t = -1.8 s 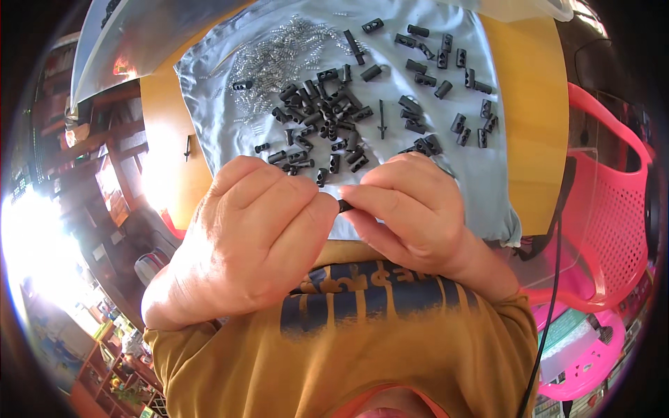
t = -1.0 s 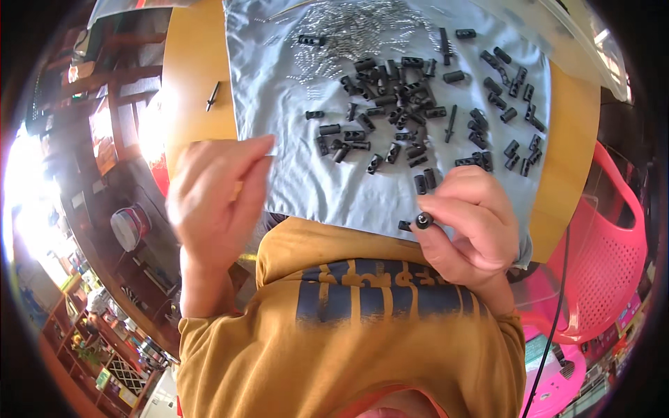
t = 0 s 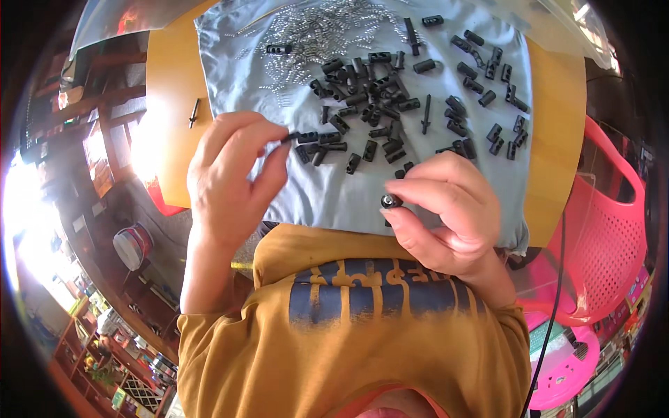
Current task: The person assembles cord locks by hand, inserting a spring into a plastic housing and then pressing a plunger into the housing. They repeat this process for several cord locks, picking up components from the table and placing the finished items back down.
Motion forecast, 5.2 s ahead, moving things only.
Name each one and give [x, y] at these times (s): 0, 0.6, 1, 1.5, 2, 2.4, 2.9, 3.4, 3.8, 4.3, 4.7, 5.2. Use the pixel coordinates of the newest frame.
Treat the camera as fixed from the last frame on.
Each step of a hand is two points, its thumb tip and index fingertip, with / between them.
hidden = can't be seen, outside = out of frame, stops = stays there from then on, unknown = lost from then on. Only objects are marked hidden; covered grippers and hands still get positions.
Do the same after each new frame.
black cord lock housing: [390, 201] [385, 203] [384, 199] [383, 200] [381, 213] [396, 238] [414, 228] [416, 207] [409, 216] [398, 227] [391, 220] [395, 216]
black cord lock plunger: [290, 137] [380, 208] [381, 200] [375, 199] [377, 214] hidden hidden hidden hidden hidden hidden hidden
left hand: [281, 147]/[280, 133] [340, 210]/[360, 209] [345, 207]/[369, 195] [352, 207]/[361, 197] [345, 204]/[361, 193] [386, 253]/[381, 233] [400, 244]/[418, 216] [408, 229]/[419, 176] [405, 241]/[413, 182] [397, 251]/[398, 197] [393, 241]/[393, 185] [403, 222]/[419, 167]
right hand: [390, 206]/[396, 186] [386, 206]/[396, 190] [386, 203]/[398, 187] [388, 205]/[401, 188] [387, 213]/[398, 197] [395, 246]/[393, 233] [409, 240]/[398, 226] [421, 220]/[406, 208] [421, 235]/[407, 219] [407, 243]/[393, 228] [397, 228]/[381, 218] [406, 220]/[388, 218]

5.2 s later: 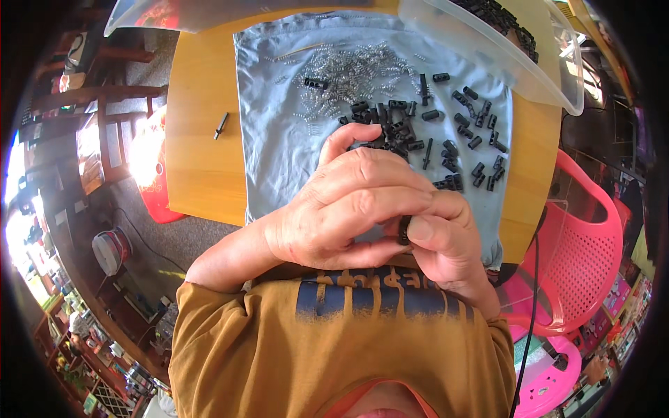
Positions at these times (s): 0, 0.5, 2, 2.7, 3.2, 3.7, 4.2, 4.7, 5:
black cord lock housing: [360, 154] [360, 154] [360, 154] [360, 154] [365, 165] [370, 178] [375, 194] [387, 206] [390, 198]
left hand: [408, 236]/[428, 194] [406, 239]/[411, 207] unknown
right hand: [413, 234]/[399, 232] [407, 238]/[390, 233] [435, 257]/[411, 259] [467, 270]/[438, 280] [461, 290]/[439, 294] [454, 288]/[433, 288] [403, 213]/[403, 191] [378, 224]/[387, 191] [378, 212]/[387, 187]

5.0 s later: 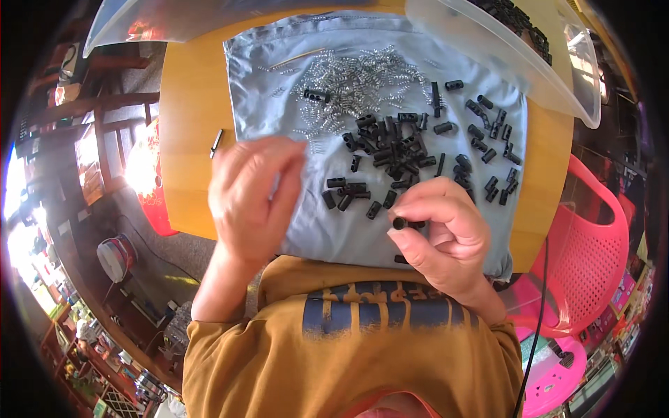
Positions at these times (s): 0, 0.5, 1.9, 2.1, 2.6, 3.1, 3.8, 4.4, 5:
black cord lock housing: [400, 223] [404, 219] [386, 230] [382, 227] [385, 229] [378, 251] [370, 267] [389, 244] [395, 236]
small metal spring: hidden hidden [382, 230] [381, 228] hidden hidden [368, 268] [387, 244] hidden
black cord lock plunger: [355, 163] [355, 163] [355, 163] [355, 163] [355, 163] [355, 163] [355, 163] [352, 167] [397, 227]
left hand: [295, 166]/[301, 150] [289, 142]/[296, 128] [351, 228]/[369, 222] [345, 229]/[366, 224] [354, 239]/[381, 222] [370, 258]/[368, 239] [340, 176]/[337, 165] [350, 172]/[345, 163] [378, 226]/[398, 212]
right hand: [388, 236]/[397, 213] [396, 229]/[406, 210] [387, 233]/[395, 218] [387, 232]/[394, 219] [387, 233]/[398, 220] [381, 249]/[387, 238] [371, 263]/[377, 253] [384, 249]/[397, 235] [389, 247]/[399, 231]

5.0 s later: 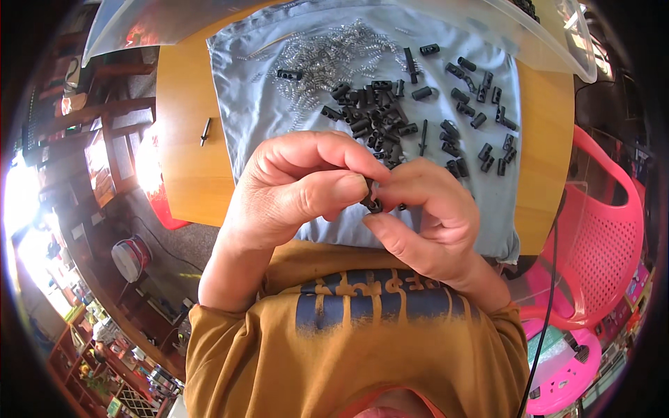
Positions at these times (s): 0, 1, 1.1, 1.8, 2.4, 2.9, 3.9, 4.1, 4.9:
black cord lock plunger: [368, 190] [373, 200] [372, 200] [374, 202] [375, 203] [369, 204] [357, 205] hidden hidden
left hand: [346, 190]/[368, 175] [356, 201]/[382, 183] [355, 200]/[383, 184] [346, 208]/[376, 198] [346, 205]/[370, 188] [349, 215]/[371, 194] [330, 214]/[361, 184] [333, 215]/[375, 183] [356, 212]/[363, 183]
right hand: [371, 219]/[377, 200] [373, 222]/[377, 207] [373, 223]/[377, 208] [371, 222]/[376, 210] [373, 221]/[376, 208] [370, 223]/[372, 210] [367, 212]/[381, 203] [366, 221]/[375, 203] [364, 225]/[379, 216]

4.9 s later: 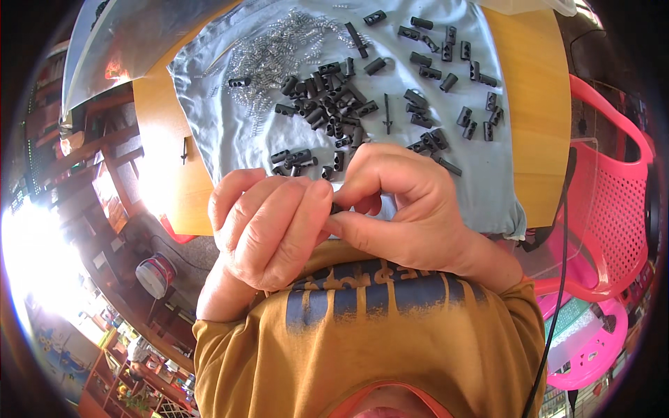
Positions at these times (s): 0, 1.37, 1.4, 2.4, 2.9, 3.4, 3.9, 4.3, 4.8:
black cord lock housing: [336, 208] [344, 222] [344, 221] [360, 216] [361, 196] [321, 164] hidden hidden hidden
black cord lock plunger: hidden [344, 202] [344, 200] [354, 185] [359, 178] [312, 145] hidden hidden hidden
black cord lock housing: [285, 110] [285, 110] [285, 110] [285, 110] [285, 110] [285, 110] [285, 110] [285, 110] [305, 142]
left hand: [325, 208]/[321, 178] [346, 220]/[336, 169] [347, 220]/[336, 169] [343, 213]/[352, 170] [368, 208]/[357, 135] [331, 174]/[313, 91] outside [271, 145]/[275, 120] [283, 114]/[282, 98]
right hand: [335, 220]/[348, 209] [346, 216]/[343, 222] [346, 216]/[344, 222] [366, 205]/[340, 196] [379, 195]/[357, 192] [366, 206]/[343, 215] [375, 272]/[364, 277] [377, 306]/[363, 300] [365, 279]/[355, 275]

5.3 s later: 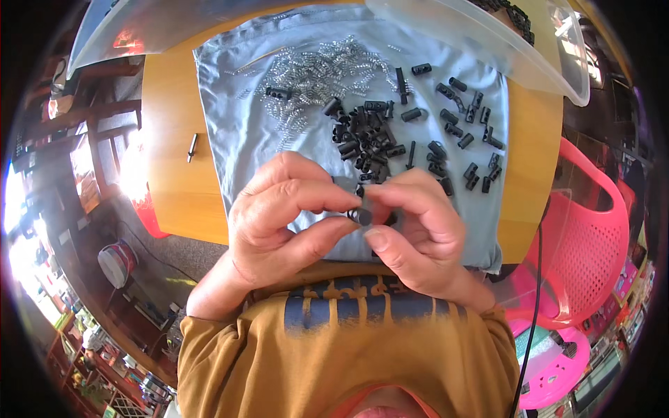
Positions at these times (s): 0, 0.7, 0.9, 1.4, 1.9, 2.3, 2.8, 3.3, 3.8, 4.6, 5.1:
black cord lock housing: [360, 216] [366, 223] [361, 223] [355, 223] [357, 227] [361, 218] [364, 213] [368, 206] [363, 213] [427, 192] [437, 187]
small metal spring: hidden hidden hidden hidden hidden [312, 156] [332, 181] [354, 209] [357, 213] [427, 194] [438, 187]
left hand: [343, 223]/[351, 201] [360, 238]/[359, 213] [347, 228]/[351, 208] [289, 154]/[290, 138] [288, 133]/[294, 125] [297, 166]/[303, 152] [297, 165]/[299, 159] [329, 210]/[338, 206] [339, 211]/[344, 206] [290, 223]/[299, 208] [330, 235]/[340, 225]
right hand: [363, 234]/[368, 190] [376, 236]/[374, 210] [366, 233]/[363, 207] [356, 227]/[355, 210] [356, 233]/[358, 213] [360, 227]/[364, 204] [363, 225]/[367, 202] [361, 219]/[365, 198] [365, 224]/[368, 203] [410, 213]/[428, 175] [426, 212]/[430, 173]

